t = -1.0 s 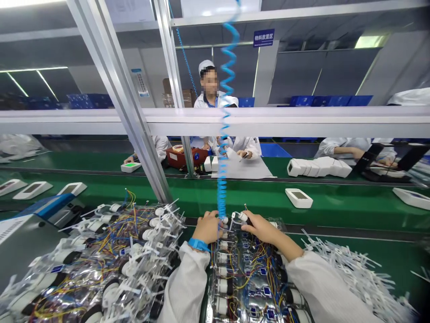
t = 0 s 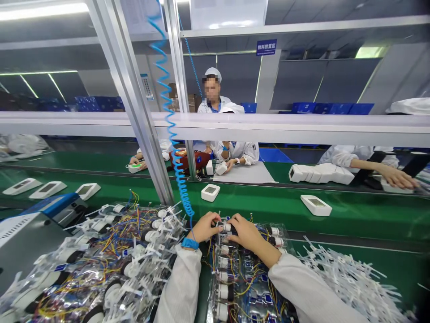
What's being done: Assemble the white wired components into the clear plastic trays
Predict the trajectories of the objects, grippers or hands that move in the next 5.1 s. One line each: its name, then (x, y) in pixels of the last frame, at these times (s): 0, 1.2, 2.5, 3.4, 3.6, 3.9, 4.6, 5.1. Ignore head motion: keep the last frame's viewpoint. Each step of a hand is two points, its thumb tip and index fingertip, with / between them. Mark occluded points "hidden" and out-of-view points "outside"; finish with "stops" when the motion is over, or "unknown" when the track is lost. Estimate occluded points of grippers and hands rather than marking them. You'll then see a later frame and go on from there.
white and black wired pump: hidden (209, 227) (202, 213) (231, 222) (245, 236) (250, 234) (381, 288) (422, 290)
left hand: (221, 228)/(220, 222) (202, 229)/(213, 222) (211, 218)/(206, 202) (234, 219)/(238, 219) (252, 240)/(255, 236) (246, 236)/(247, 224) (222, 216)/(218, 214) (221, 216)/(216, 213)
right hand: (228, 237)/(227, 224) (231, 236)/(227, 231) (202, 216)/(208, 226) (253, 224)/(248, 208) (250, 223)/(240, 234) (256, 227)/(252, 238) (372, 275)/(365, 279) (420, 281)/(409, 293)

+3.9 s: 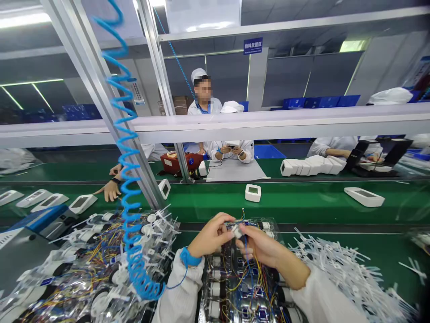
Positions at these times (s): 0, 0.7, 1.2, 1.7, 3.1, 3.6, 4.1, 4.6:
white and black wired pump: (237, 231) (362, 271) (393, 269) (259, 222) (268, 229) (276, 227) (271, 259) (260, 243)
white branched tube connector: hidden hidden (399, 303) (237, 235) hidden hidden hidden (248, 241)
left hand: (233, 233)/(235, 221) (213, 216)/(210, 214) (212, 216)/(208, 214) (243, 242)/(243, 233) (222, 321)/(224, 308) unknown
right hand: (242, 223)/(239, 235) (353, 260)/(349, 264) (390, 261)/(383, 273) (269, 226)/(250, 223) (275, 232)/(262, 237) (283, 230)/(267, 232) (284, 264)/(264, 261) (269, 248)/(254, 251)

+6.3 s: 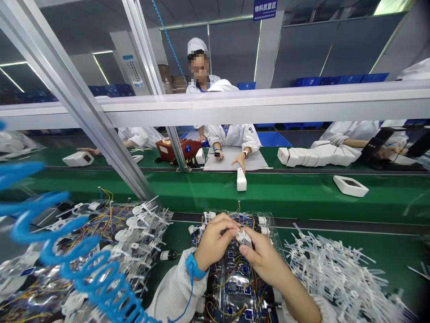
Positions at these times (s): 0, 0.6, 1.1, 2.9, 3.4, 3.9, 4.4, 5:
white branched tube connector: (237, 231) (240, 234) (239, 235) hidden (230, 219) (230, 218) (234, 229) (237, 228)
left hand: (238, 229)/(240, 233) (241, 233)/(242, 234) (239, 233)/(241, 233) (241, 242)/(241, 232) (224, 213)/(218, 205) (223, 216)/(219, 215) (231, 232)/(232, 231) (239, 236)/(240, 237)

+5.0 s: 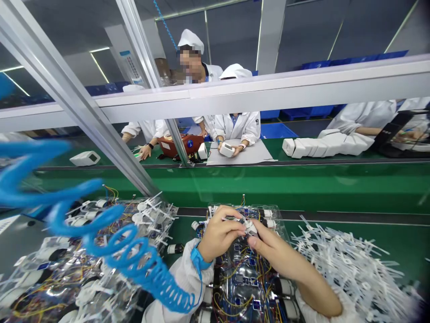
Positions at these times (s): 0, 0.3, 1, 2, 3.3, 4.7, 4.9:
white and black wired pump: (250, 228) (250, 228) (249, 232) (249, 232) (256, 205) (212, 220) (214, 219)
white branched tube connector: (242, 222) (242, 222) (242, 226) (243, 224) (248, 195) (207, 219) (209, 216)
left hand: (244, 230)/(245, 230) (245, 231)/(246, 232) (247, 237)/(248, 236) (244, 234)/(245, 233) (205, 211)/(207, 207) (211, 212)/(211, 211) (208, 221)/(209, 209)
right hand: (247, 235)/(240, 227) (246, 235)/(240, 230) (244, 239)/(242, 238) (245, 238)/(240, 232) (253, 209)/(248, 204) (213, 232)/(210, 216) (216, 230)/(212, 215)

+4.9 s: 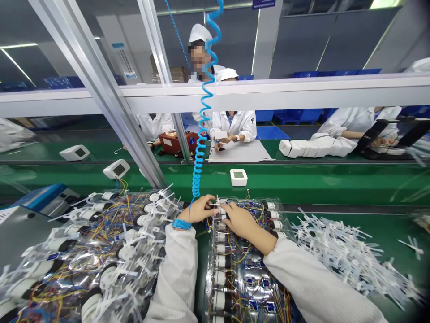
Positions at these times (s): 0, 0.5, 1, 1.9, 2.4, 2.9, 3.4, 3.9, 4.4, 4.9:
white and black wired pump: hidden hidden hidden (200, 224) (213, 213) (199, 226) (200, 229) (208, 240) (224, 225) (251, 226)
white branched tube connector: (216, 209) (214, 217) (216, 218) (215, 213) hidden hidden hidden hidden hidden hidden
left hand: (217, 213)/(216, 202) (199, 226)/(207, 216) (207, 228)/(212, 217) (207, 211)/(207, 214) (191, 193)/(192, 198) (186, 196)/(185, 198) (160, 197)/(165, 199) (154, 231)/(167, 227) (245, 316)/(250, 309) (246, 231)/(248, 223)
right hand: (224, 221)/(220, 207) (224, 225)/(221, 211) (226, 226)/(224, 211) (230, 220)/(231, 220) (219, 226)/(216, 215) (195, 227)/(191, 219) (203, 237)/(196, 229) (202, 224)/(196, 260) (224, 213)/(214, 229) (242, 231)/(236, 228)

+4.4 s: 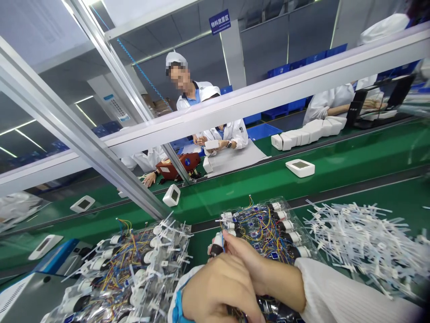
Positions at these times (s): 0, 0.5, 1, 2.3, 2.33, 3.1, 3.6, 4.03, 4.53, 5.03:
white and black wired pump: (218, 244) (242, 238) (244, 233) (342, 216) (343, 216) (363, 206) (296, 205) (303, 192) (308, 194) (341, 189)
white branched tube connector: hidden hidden hidden hidden hidden (350, 216) (286, 217) (289, 212) (302, 205) (288, 217)
small blue wired valve: hidden hidden hidden (212, 254) (211, 254) (217, 228) (226, 229) (235, 230) (242, 229) (242, 231)
left hand: outside (247, 243)/(249, 233) (253, 235)/(250, 231) (214, 259)/(213, 248) (214, 257)/(213, 249) (215, 233)/(216, 226) (230, 252)/(230, 249) (233, 234)/(233, 234) (242, 234)/(239, 234) (238, 233)/(237, 233)
right hand: (222, 229)/(218, 249) (244, 244)/(239, 242) (245, 226)/(246, 236) (338, 212)/(338, 218) (337, 212)/(337, 218) (356, 198)/(347, 208) (296, 203)/(286, 208) (307, 182)/(288, 190) (303, 196)/(306, 205) (327, 184)/(336, 196)

